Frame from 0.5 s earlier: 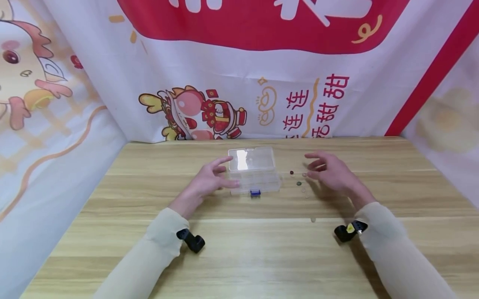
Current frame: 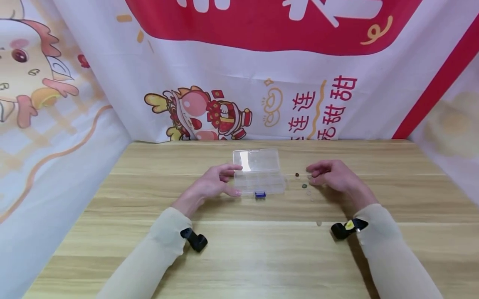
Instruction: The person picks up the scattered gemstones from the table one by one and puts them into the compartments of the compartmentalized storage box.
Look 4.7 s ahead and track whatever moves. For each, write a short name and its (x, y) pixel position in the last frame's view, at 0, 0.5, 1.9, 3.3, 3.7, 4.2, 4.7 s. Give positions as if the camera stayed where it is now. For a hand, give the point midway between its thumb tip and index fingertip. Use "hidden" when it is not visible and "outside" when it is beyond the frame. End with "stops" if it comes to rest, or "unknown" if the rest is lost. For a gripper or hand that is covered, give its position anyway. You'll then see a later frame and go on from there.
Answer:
pale yellow gemstone: (309, 177) (308, 177) (308, 173) (285, 168) (283, 169) (280, 173) (281, 175)
right hand: (304, 175) (303, 177) (302, 172) (282, 167) (279, 170) (277, 173) (277, 175)

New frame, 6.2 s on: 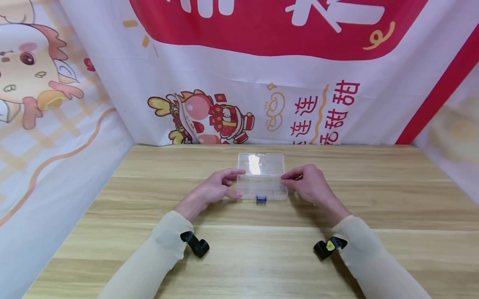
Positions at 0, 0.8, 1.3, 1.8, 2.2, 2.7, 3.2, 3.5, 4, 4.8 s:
right hand: (279, 180) (280, 181) (281, 180) (292, 174) (296, 177) (296, 179) (297, 182) (297, 181) (295, 179) (293, 176)

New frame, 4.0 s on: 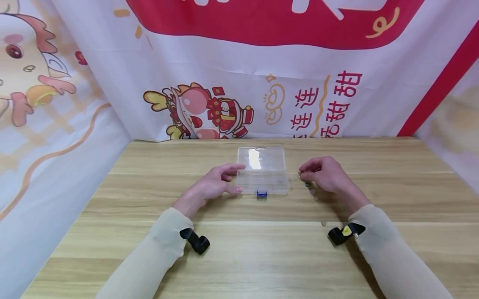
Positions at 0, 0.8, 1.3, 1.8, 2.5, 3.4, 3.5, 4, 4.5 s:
dark red gemstone: (301, 172) (299, 169) (293, 167) (284, 165) (272, 169) (271, 174) stops
right hand: (296, 173) (294, 170) (288, 168) (280, 166) (269, 170) (267, 174) stops

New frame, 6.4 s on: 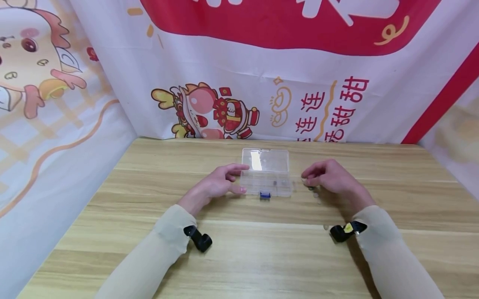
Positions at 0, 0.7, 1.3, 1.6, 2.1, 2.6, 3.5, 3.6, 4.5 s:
clear pale gemstone: (303, 180) (303, 181) (303, 180) (303, 181) (303, 179) (301, 172) (292, 169) (291, 169) (274, 171)
right hand: (299, 179) (299, 182) (299, 182) (300, 183) (299, 180) (299, 174) (289, 169) (287, 169) (270, 172)

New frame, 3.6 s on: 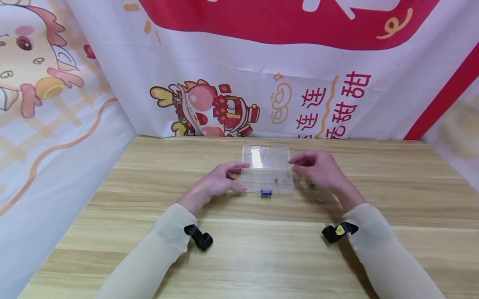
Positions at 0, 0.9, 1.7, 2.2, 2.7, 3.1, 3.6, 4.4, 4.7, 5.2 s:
clear pale gemstone: (292, 166) (275, 169) (268, 173) (267, 174) hidden hidden hidden hidden hidden hidden
right hand: (288, 166) (271, 170) (266, 174) (265, 174) (264, 173) (270, 168) (291, 170) (307, 182) stops

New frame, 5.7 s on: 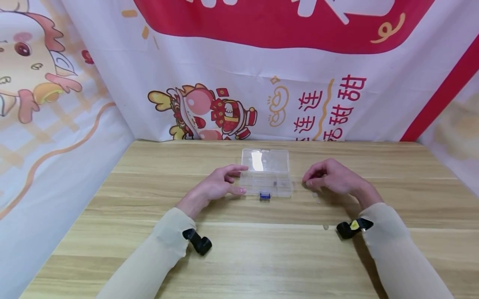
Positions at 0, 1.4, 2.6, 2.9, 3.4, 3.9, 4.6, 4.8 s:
dark green gemstone: (305, 184) (281, 171) (260, 173) (256, 173) (252, 175) (252, 176) (245, 178) (245, 178)
right hand: (302, 182) (276, 170) (256, 172) (252, 173) (249, 175) stops

